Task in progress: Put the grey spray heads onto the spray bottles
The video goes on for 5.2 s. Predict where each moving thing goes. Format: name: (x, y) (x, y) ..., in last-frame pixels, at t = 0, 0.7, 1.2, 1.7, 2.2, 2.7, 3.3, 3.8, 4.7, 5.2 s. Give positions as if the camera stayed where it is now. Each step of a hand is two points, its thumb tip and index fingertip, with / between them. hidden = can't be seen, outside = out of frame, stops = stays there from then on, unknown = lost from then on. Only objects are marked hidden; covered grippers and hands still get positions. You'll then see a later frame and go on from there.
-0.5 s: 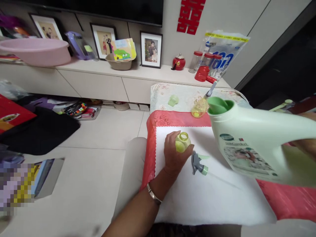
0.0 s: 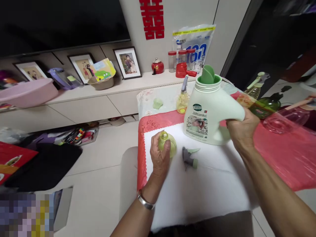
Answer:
yellow translucent spray bottle: (167, 145) (168, 147) (167, 143) (165, 145) (173, 147) (173, 148) (172, 149) (172, 153) (176, 154) (175, 155)
grey spray head with green trigger: (189, 158) (189, 158) (185, 160) (190, 159) (246, 137) (218, 101) (174, 131) (173, 135) (173, 134) (175, 136)
left hand: (167, 140)/(164, 132) (155, 141)/(162, 133) (174, 144)/(163, 133) (167, 140)/(159, 134) (179, 148)/(172, 135) (178, 148)/(174, 137) (176, 147)/(173, 137) (173, 145)/(170, 135) (176, 142)/(174, 135) (173, 143)/(173, 140)
right hand: (228, 115)/(229, 111) (215, 153)/(213, 143) (196, 156)/(191, 156) (201, 157)/(198, 151) (255, 147)/(254, 139) (218, 116)/(217, 112) (187, 135)/(186, 128) (188, 137)/(186, 132) (185, 142)/(181, 134) (178, 140)/(173, 136)

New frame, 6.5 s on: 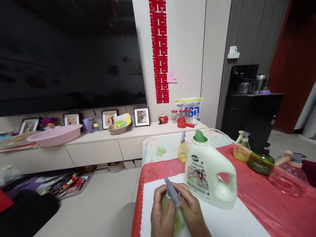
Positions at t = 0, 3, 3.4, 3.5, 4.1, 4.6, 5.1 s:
right hand: (176, 195)/(168, 185) (177, 196)/(170, 196) (174, 204)/(171, 194) (173, 204)/(171, 193) (175, 204)/(172, 196) (177, 200)/(169, 196) (174, 202)/(168, 195)

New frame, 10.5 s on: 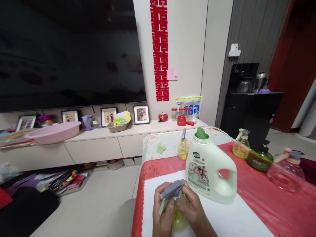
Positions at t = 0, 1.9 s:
yellow translucent spray bottle: (179, 216) (312, 198)
grey spray head with green trigger: (172, 190) outside
right hand: (175, 199)/(171, 194) outside

